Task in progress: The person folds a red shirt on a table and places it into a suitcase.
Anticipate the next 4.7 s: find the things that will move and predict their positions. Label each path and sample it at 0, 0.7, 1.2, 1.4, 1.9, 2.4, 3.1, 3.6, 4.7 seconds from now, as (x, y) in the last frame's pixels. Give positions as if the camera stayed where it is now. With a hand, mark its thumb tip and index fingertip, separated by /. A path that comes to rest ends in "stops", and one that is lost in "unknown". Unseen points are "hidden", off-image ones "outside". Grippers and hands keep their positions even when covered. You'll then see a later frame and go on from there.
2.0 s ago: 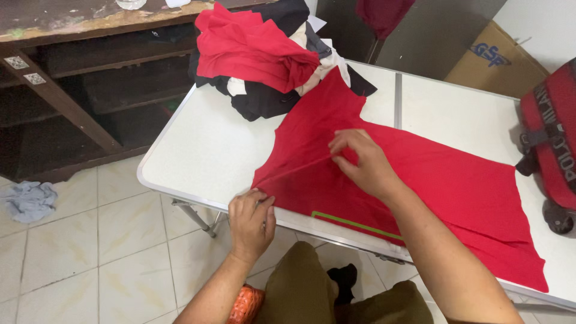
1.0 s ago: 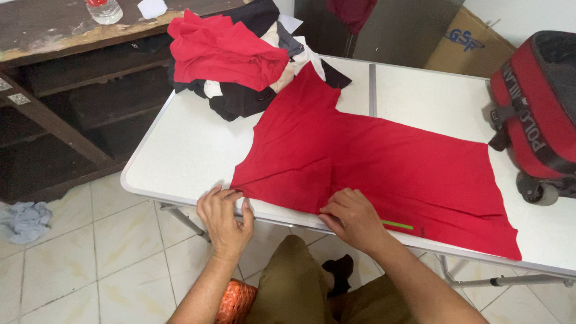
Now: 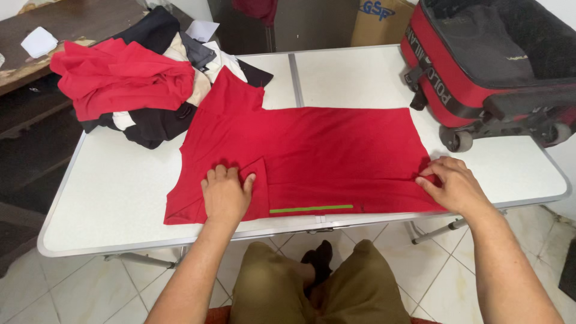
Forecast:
red T-shirt with green print: (306, 162) (305, 156) (301, 160) (304, 169) (305, 170) (298, 174) (298, 171) (301, 171) (306, 166)
left hand: (252, 176)/(234, 172) (240, 165)/(225, 160) (185, 192)/(175, 203) (189, 207)/(174, 214) (244, 142)/(237, 127) (229, 148)/(210, 129) (174, 134)/(169, 127) (200, 119)/(198, 113) (181, 125)/(179, 121)
right hand: (422, 183)/(425, 174) (423, 155)/(436, 139) (410, 183)/(412, 162) (419, 194)/(422, 170) (374, 130)/(375, 120) (401, 126)/(402, 113) (401, 125)/(401, 112) (399, 127)/(402, 110) (425, 126)/(422, 124)

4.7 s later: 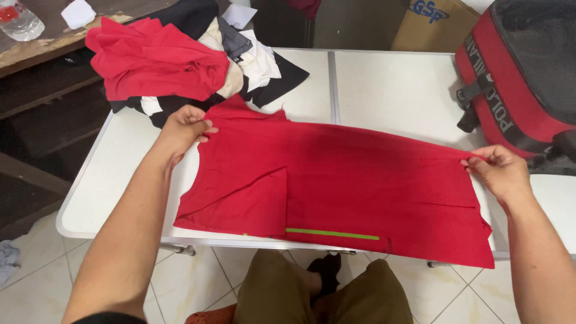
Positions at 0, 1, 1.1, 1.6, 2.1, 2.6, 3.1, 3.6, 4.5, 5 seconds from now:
red T-shirt with green print: (333, 184) (335, 204) (334, 201) (334, 201) (332, 203) (331, 206) (332, 201) (330, 204) (335, 204) (341, 203)
left hand: (208, 123)/(206, 118) (220, 145)/(217, 144) (219, 150)/(218, 147) (244, 205)/(233, 168) (245, 226)/(250, 215) (213, 174)/(228, 167) (212, 174)/(231, 165) (213, 174)/(229, 165) (215, 161)/(211, 149) (223, 171)/(224, 159)
right hand: (474, 159)/(471, 156) (464, 196)/(454, 187) (466, 196)/(455, 185) (461, 201)/(456, 183) (458, 202)/(456, 183) (305, 229)/(292, 216) (287, 212)/(284, 205) (225, 251)/(224, 242) (286, 145)/(287, 151) (300, 146)/(306, 151)

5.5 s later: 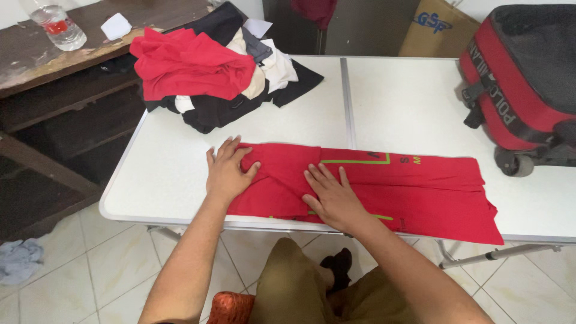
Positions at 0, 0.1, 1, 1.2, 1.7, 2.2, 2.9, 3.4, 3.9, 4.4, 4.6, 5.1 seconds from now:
red T-shirt with green print: (353, 190) (353, 188) (341, 188) (342, 189) (343, 189) (342, 187) (349, 187) (351, 187) (372, 186) (358, 182) (321, 176) (320, 176)
left hand: (259, 165)/(250, 149) (259, 166)/(250, 149) (311, 183)/(304, 158) (311, 184)/(304, 158) (315, 183)/(307, 158) (313, 183)/(304, 156) (315, 182)/(305, 157) (316, 183)/(308, 157) (333, 181)/(324, 155) (300, 158)/(302, 145) (255, 155)/(270, 150) (271, 160)/(269, 147)
right hand: (303, 197)/(307, 171) (349, 183)/(356, 161) (435, 180)/(447, 158) (436, 183)/(448, 160) (471, 186)/(492, 186) (463, 173)/(490, 185) (480, 168)/(473, 173) (484, 174)/(482, 174) (528, 152)/(522, 148) (386, 113)/(386, 106) (303, 129)/(306, 121) (303, 160)/(301, 154)

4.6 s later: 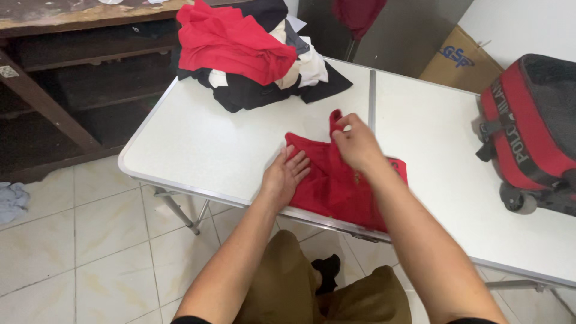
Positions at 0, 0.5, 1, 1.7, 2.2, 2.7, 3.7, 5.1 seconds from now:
red T-shirt with green print: (342, 182) (342, 181) (334, 184) (335, 185) (332, 185) (329, 182) (334, 175) (342, 174)
left hand: (282, 148)/(294, 147) (297, 157)/(295, 144) (287, 156)/(281, 135) (311, 161)/(312, 139) (315, 165)/(306, 140) (310, 167)/(296, 142) (317, 159)/(302, 133) (303, 163)/(302, 139)
right hand: (335, 132)/(340, 125) (330, 162)/(329, 157) (358, 195)/(357, 182) (344, 208)/(340, 184) (358, 183)/(357, 164) (366, 176)/(379, 157) unknown

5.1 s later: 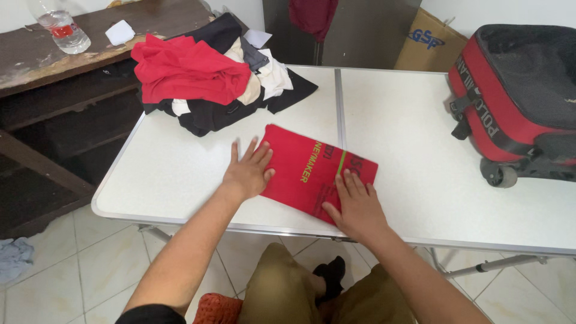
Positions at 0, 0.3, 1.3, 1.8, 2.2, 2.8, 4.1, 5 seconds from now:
red T-shirt with green print: (313, 176) (307, 182) (304, 178) (306, 176) (307, 177) (305, 179) (325, 192) (355, 167)
left hand: (274, 172)/(270, 148) (323, 162)/(306, 142) (303, 151)/(289, 133) (306, 157)/(299, 140) (313, 161)/(304, 140) (337, 210)/(324, 175) (354, 223)/(365, 198) (327, 233)/(308, 205)
right hand: (324, 204)/(339, 176) (316, 199)/(323, 172) (309, 158)/(310, 149) (285, 132)/(280, 132) (293, 125)/(292, 111) (314, 146)/(313, 128) (362, 202)/(348, 190) (345, 140)/(355, 121)

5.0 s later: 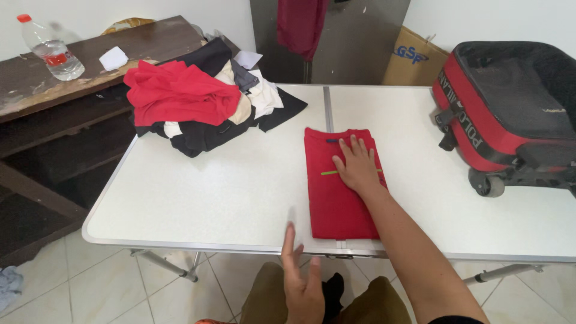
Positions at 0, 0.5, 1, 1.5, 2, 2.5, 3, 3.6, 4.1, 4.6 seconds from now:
left hand: (317, 253)/(297, 225) (361, 235)/(359, 209) (377, 246)/(364, 213) (381, 256)/(363, 213) (370, 264)/(343, 209) (336, 210)/(324, 180) (347, 193)/(331, 169) (341, 164)/(335, 144) (353, 177)/(334, 150) (354, 178)/(337, 151)
right hand: (333, 157)/(342, 137) (349, 155)/(359, 137) (326, 159)/(323, 140) (347, 211)/(351, 182) (355, 232)/(363, 203) (361, 201)/(375, 179) (355, 194)/(367, 176) (345, 164)/(350, 149) (355, 167)/(371, 153) (350, 153)/(359, 138)

